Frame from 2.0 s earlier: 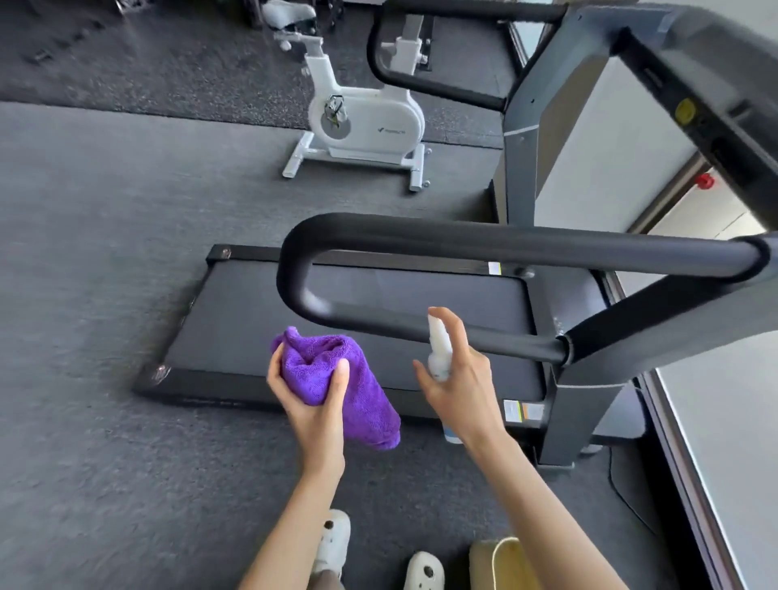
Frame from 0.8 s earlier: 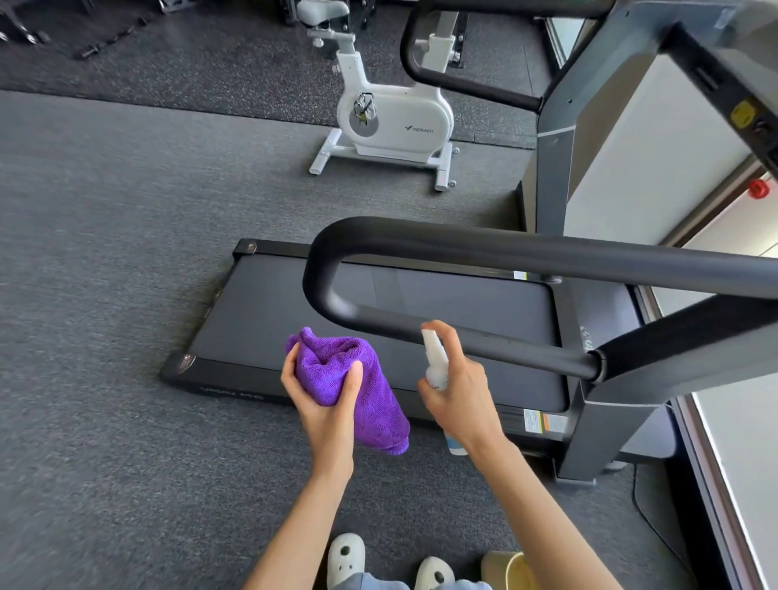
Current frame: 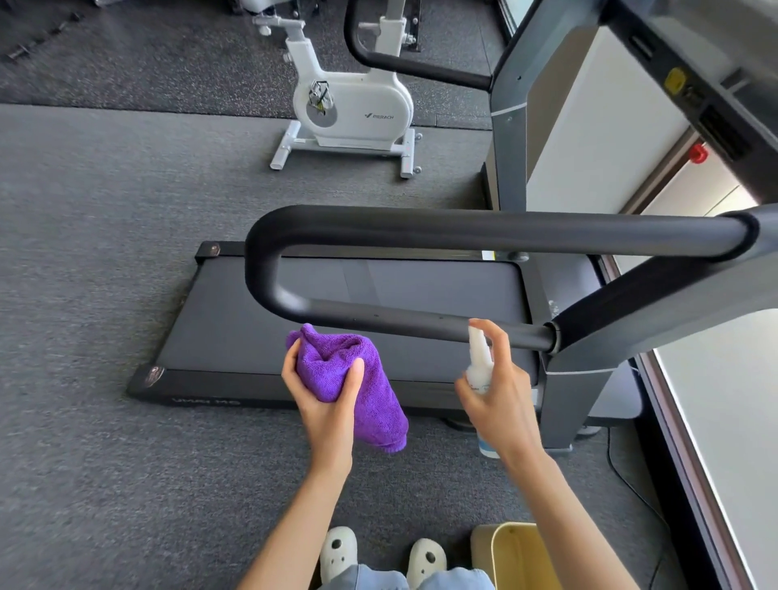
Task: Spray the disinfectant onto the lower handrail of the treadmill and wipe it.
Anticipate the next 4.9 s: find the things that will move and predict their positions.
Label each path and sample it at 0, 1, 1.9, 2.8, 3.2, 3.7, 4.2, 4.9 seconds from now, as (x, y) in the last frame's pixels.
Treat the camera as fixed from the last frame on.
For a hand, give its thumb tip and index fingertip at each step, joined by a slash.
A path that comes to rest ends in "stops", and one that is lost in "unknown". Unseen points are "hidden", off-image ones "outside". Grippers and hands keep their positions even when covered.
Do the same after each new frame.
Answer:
purple towel: (353, 387) (361, 304) (417, 321) (467, 329) (486, 334) (335, 313) (434, 325) (439, 325)
white disinfectant spray bottle: (483, 388) (533, 388) (539, 382) (582, 400) (594, 405) (511, 387) (566, 402) (561, 386)
left hand: (362, 359)/(309, 335) (392, 306)/(349, 259) (479, 309)/(435, 308) (531, 332)/(494, 304) (546, 349)/(518, 306) (392, 301)/(355, 292) (493, 312)/(452, 303) (490, 310)/(454, 303)
right hand: (466, 378)/(468, 329) (513, 377)/(525, 327) (520, 370)/(533, 319) (560, 385)/(583, 339) (569, 389)/(595, 339) (491, 372)/(508, 321) (544, 386)/(568, 339) (544, 373)/(564, 323)

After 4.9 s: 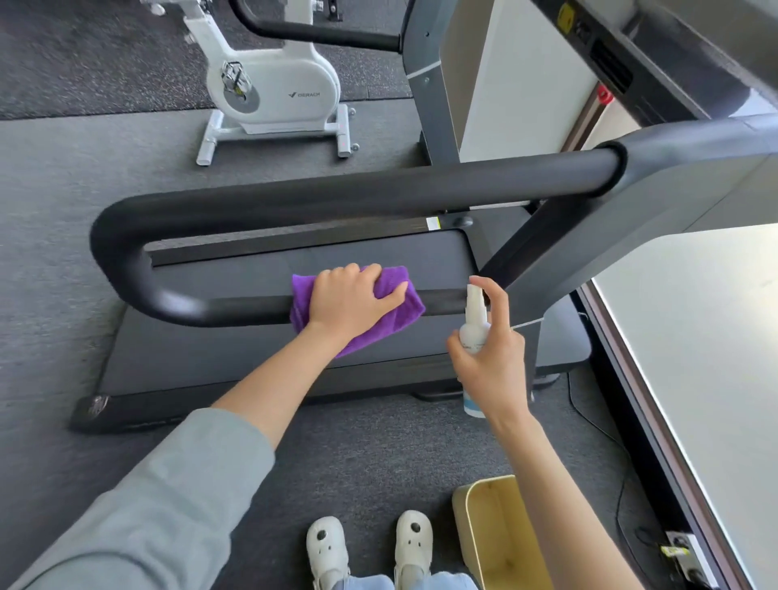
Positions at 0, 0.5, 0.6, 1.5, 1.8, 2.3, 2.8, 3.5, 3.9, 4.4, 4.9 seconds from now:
purple towel: (357, 305) (282, 308) (335, 306) (235, 313) (293, 308) (416, 304) (266, 308) (244, 310) (212, 354) (240, 348) (253, 339)
white disinfectant spray bottle: (475, 348) (437, 349) (454, 351) (431, 332) (440, 333) (502, 358) (444, 351) (407, 364) (401, 363) (399, 360) (394, 350)
left hand: (405, 281)/(372, 280) (334, 278)/(303, 289) (382, 276)/(349, 289) (285, 280)/(250, 293) (339, 279)/(311, 291) (456, 336)/(451, 272) (296, 327)/(284, 279) (293, 292)/(271, 283) (180, 339)/(180, 339) (190, 337)/(179, 348) (194, 332)/(208, 324)
right hand: (461, 337)/(470, 283) (420, 336)/(427, 279) (439, 339)/(447, 282) (414, 320)/(418, 263) (424, 321)/(431, 266) (480, 345)/(494, 293) (426, 340)/(429, 287) (390, 351)/(388, 299) (384, 353)/(379, 302) (381, 352)/(372, 304) (376, 345)/(368, 296)

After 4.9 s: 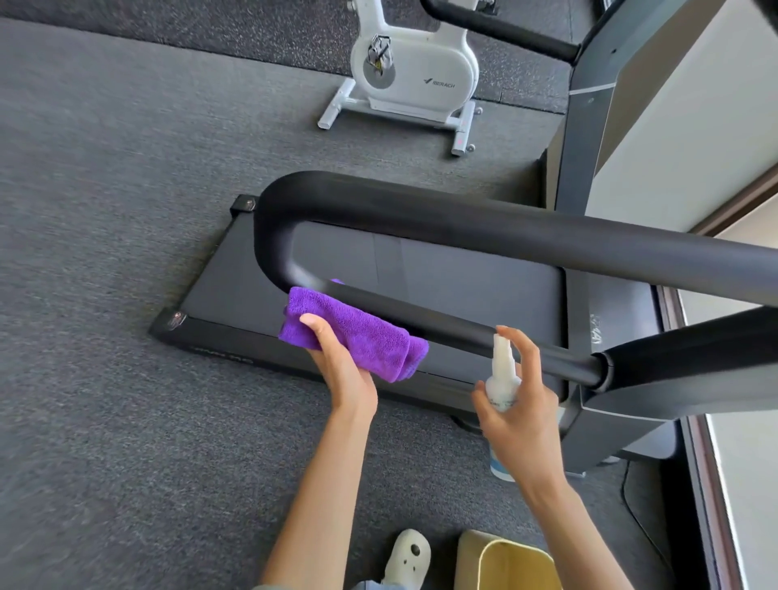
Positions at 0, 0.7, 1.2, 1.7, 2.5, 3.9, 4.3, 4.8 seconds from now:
purple towel: (354, 332) (403, 327) (523, 362) (537, 374) (379, 323) (486, 357) (351, 317) (282, 282)
white disinfectant spray bottle: (503, 403) (541, 402) (645, 446) (630, 431) (536, 402) (619, 451) (524, 401) (519, 400)
left hand: (307, 310)/(314, 300) (388, 285)/(367, 301) (518, 320)/(478, 330) (555, 333)/(514, 337) (367, 280)/(345, 298) (482, 310)/(441, 325) (345, 271)/(311, 284) (318, 255)/(247, 230)
right hand: (480, 386)/(494, 334) (515, 385)/(536, 334) (610, 421)/(652, 374) (601, 407)/(641, 357) (509, 381)/(535, 327) (582, 424)/(628, 376) (494, 381)/(520, 328) (490, 376)/(521, 323)

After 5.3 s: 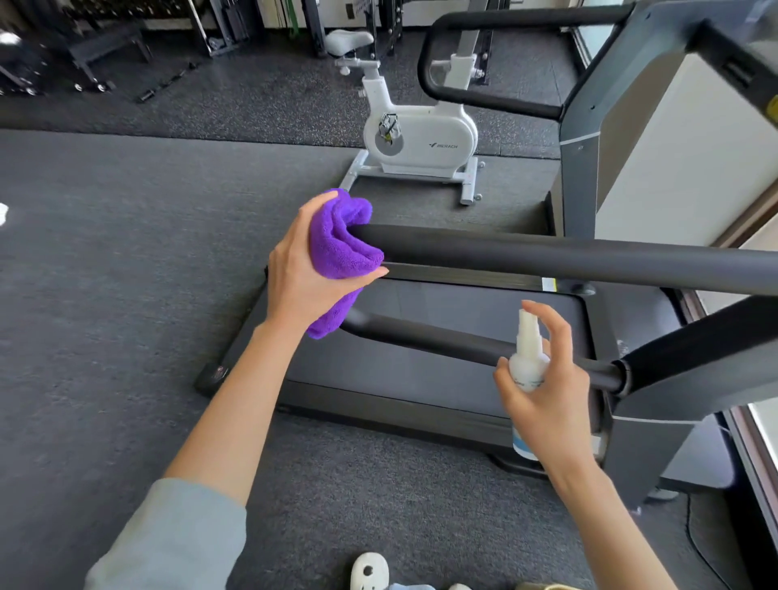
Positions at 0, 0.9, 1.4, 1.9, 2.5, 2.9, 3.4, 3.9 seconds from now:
purple towel: (340, 255) (356, 252) (400, 250) (576, 259) (709, 268) (493, 254) (353, 252) (410, 286)
white disinfectant spray bottle: (528, 382) (544, 395) (555, 382) (653, 407) (721, 443) (664, 447) (581, 408) (597, 428)
left hand: (388, 271)/(339, 197) (402, 266)/(366, 194) (481, 296)/(454, 208) (684, 301)/(620, 222) outside/(759, 225) (597, 274)/(536, 222) (382, 211)/(354, 207) (374, 250)/(353, 274)
right hand: (502, 366)/(522, 312) (518, 375)/(542, 320) (528, 363)/(553, 307) (620, 384)/(668, 331) (681, 416)/(738, 359) (627, 417)/(672, 365) (552, 388)/(581, 330) (566, 411)/(588, 354)

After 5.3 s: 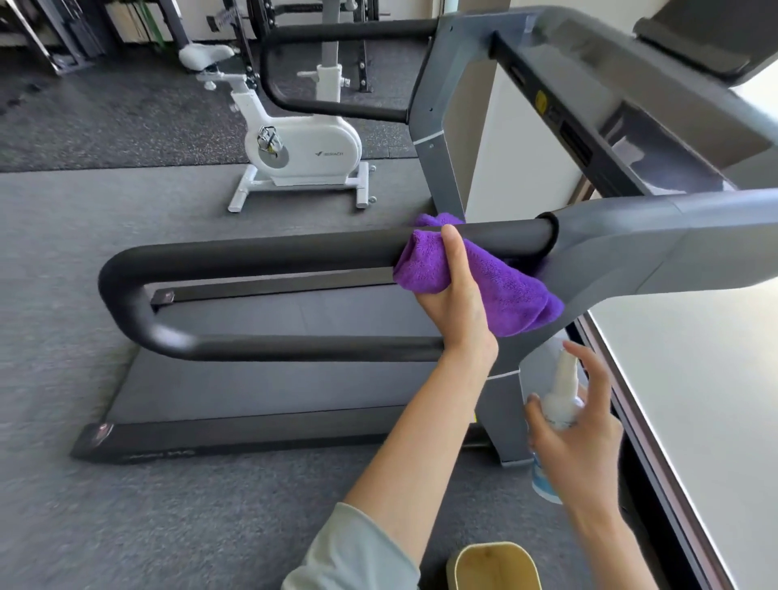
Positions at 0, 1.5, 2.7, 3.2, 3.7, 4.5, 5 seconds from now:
purple towel: (477, 277) (190, 348) (197, 332) (256, 346) (378, 343) (321, 350) (461, 243)
white disinfectant spray bottle: (558, 421) (366, 415) (391, 424) (399, 411) (459, 411) (484, 393) (542, 379)
left hand: (456, 214)/(445, 230) (121, 307)/(175, 320) (237, 303)/(210, 297) (318, 320)/(287, 329) (439, 322)/(405, 332) (368, 327)/(337, 312) (570, 230)/(520, 201)
right hand: (530, 404)/(555, 355) (354, 403)/(348, 352) (379, 412)/(375, 361) (385, 402)/(387, 351) (443, 396)/(457, 348) (463, 376)/(480, 321) (511, 355)/(542, 300)

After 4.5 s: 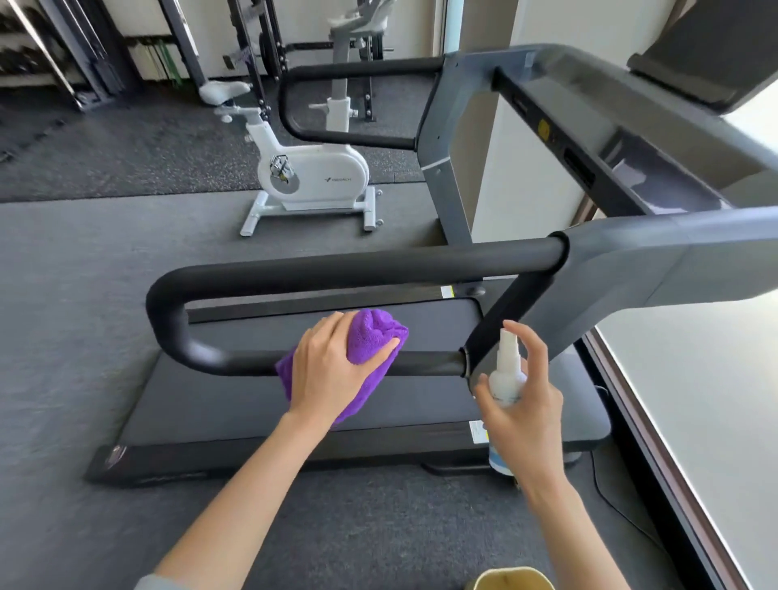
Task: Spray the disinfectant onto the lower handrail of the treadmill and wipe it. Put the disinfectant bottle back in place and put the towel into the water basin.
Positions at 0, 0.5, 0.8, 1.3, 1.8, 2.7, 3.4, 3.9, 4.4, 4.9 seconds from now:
purple towel: (349, 360) (479, 259) (449, 261) (217, 284) (304, 245) (527, 253) (534, 259) (662, 162) (629, 158) (613, 157)
white disinfectant spray bottle: (506, 399) (562, 383) (541, 366) (423, 362) (458, 340) (701, 308) (721, 313) outside (742, 122) (728, 142)
left hand: (393, 337)/(363, 325) (581, 245)/(533, 220) (538, 264)/(481, 241) (285, 254)/(250, 258) (362, 177)/(344, 186) (626, 262)/(590, 197) (627, 240)/(586, 194) outside/(703, 82) (755, 92)/(681, 87) (721, 86)/(673, 76)
right hand: (484, 383)/(500, 330) (531, 362)/(559, 309) (514, 349)/(539, 293) (405, 346)/(403, 293) (446, 319)/(460, 252) (668, 285)/(743, 221) (691, 290)/(766, 232) outside (708, 122)/(773, 48) (695, 135)/outside

